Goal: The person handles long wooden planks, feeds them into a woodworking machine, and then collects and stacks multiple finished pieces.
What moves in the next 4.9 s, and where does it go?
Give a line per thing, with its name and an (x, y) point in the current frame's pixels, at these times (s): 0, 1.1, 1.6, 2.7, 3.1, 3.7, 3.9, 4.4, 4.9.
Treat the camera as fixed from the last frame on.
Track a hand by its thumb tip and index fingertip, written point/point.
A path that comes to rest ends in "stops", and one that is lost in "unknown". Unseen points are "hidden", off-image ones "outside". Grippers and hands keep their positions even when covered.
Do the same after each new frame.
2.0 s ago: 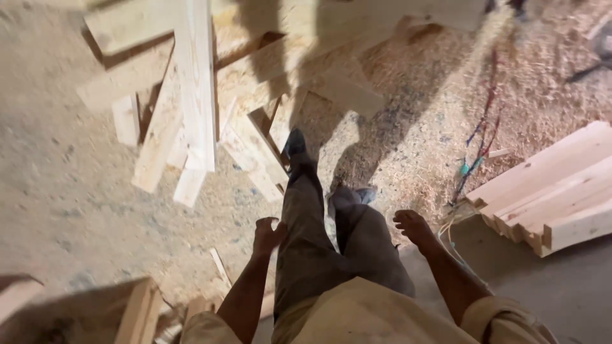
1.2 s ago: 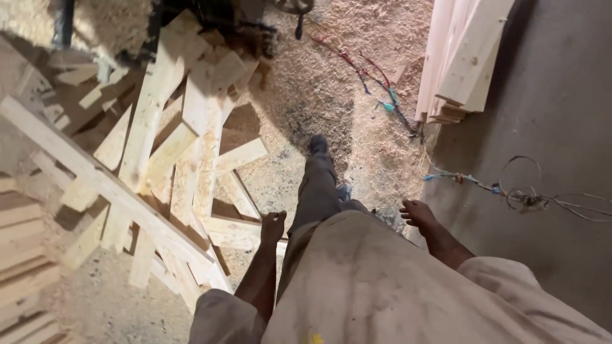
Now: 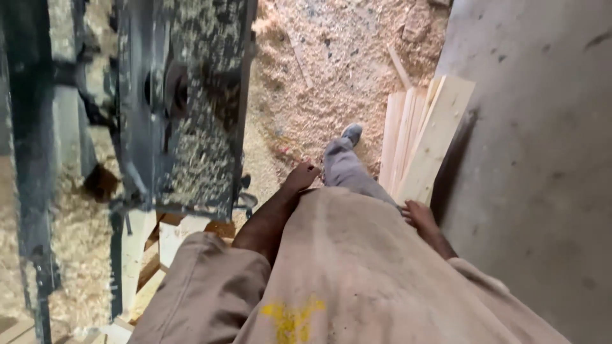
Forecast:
left hand: (318, 171)/(315, 172) outside outside outside outside outside outside outside outside
right hand: (405, 198)/(401, 200) outside outside outside unknown

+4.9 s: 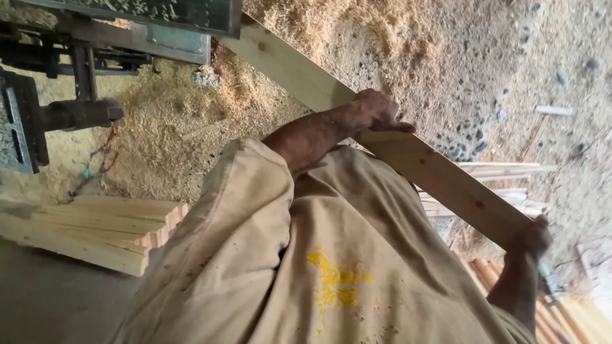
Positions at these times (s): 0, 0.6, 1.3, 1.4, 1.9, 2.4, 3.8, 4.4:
long pale wooden plank: (354, 115) (322, 65) (288, 28) (276, 23) (250, 20) (254, 26) (262, 29) (265, 25)
left hand: (411, 132)/(376, 124) (362, 40)/(326, 48) (397, 41)/outside (408, 50)/outside (400, 80)/(430, 31) (387, 66)/(410, 24) (356, 60)/(373, 8) (341, 43)/(314, 8)
right hand: (543, 213)/(527, 214) (496, 91)/(491, 99) (462, 21)/(437, 44) (466, 14)/(440, 37) (447, 20)/(403, 39) (430, 9)/(402, 24) (368, 56)/(366, 56) (352, 39)/(354, 53)

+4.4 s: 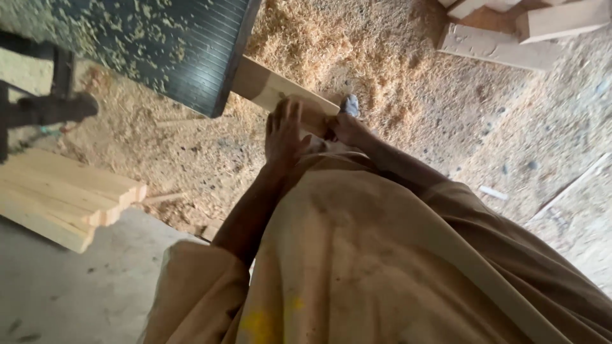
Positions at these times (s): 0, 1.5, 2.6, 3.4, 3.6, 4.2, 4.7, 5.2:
long pale wooden plank: (256, 83) (259, 77) (266, 71) hidden hidden hidden hidden hidden
left hand: (312, 137)/(297, 102) (288, 120)/(269, 91) (284, 108)/(268, 83) (263, 201)/(257, 198) (227, 238)/(223, 239) (170, 225)/(177, 223) (43, 223)/(59, 223) outside
right hand: (329, 121)/(328, 131) (291, 95)/(294, 108) (280, 82)/(285, 98) (318, 132)/(328, 138) (275, 158)/(285, 161) (137, 209)/(147, 205) (9, 180)/(26, 177) outside

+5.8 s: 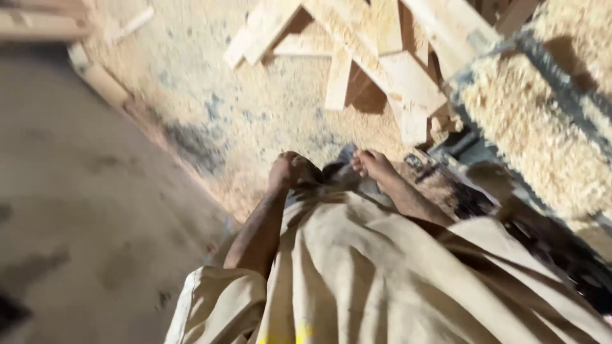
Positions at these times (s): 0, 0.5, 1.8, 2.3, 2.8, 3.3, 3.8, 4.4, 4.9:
long pale wooden plank: (449, 27) (437, 6) hidden (375, 99) (373, 77) (435, 12) stops
left hand: (302, 162)/(297, 157) outside unknown
right hand: (361, 153)/(356, 158) (370, 131)/(362, 132) (391, 104)/(377, 91) (392, 114)/(392, 112) (398, 83)/(398, 88) outside (315, 129)/(312, 134) (306, 135)/(307, 141) (239, 56)/(246, 66)

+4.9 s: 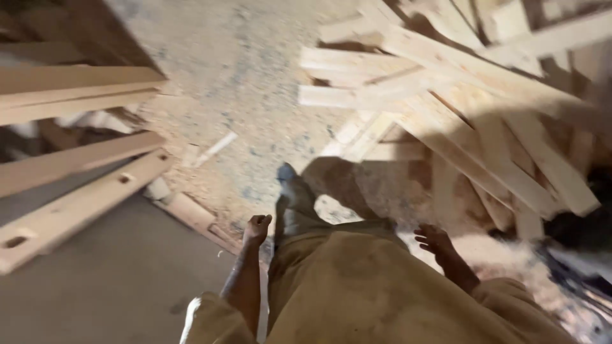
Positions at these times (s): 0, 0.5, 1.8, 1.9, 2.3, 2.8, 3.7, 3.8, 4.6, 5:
left hand: (272, 213)/(264, 215) (188, 153)/(189, 159) outside outside outside outside outside outside outside outside
right hand: (419, 218)/(414, 220) (337, 122)/(337, 128) outside outside outside outside outside outside outside outside

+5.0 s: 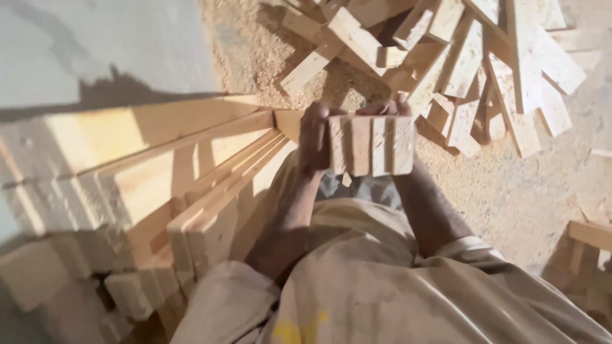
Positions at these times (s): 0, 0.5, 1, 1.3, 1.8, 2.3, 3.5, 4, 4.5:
bundle of four wooden planks: (368, 143) (399, 196) (441, 268) (461, 302) (541, 312) outside outside outside outside
left hand: (337, 128)/(330, 113) (428, 212)/(429, 197) outside outside outside outside outside unknown
right hand: (404, 98)/(372, 114) (513, 186)/(490, 199) outside outside outside outside outside outside unknown

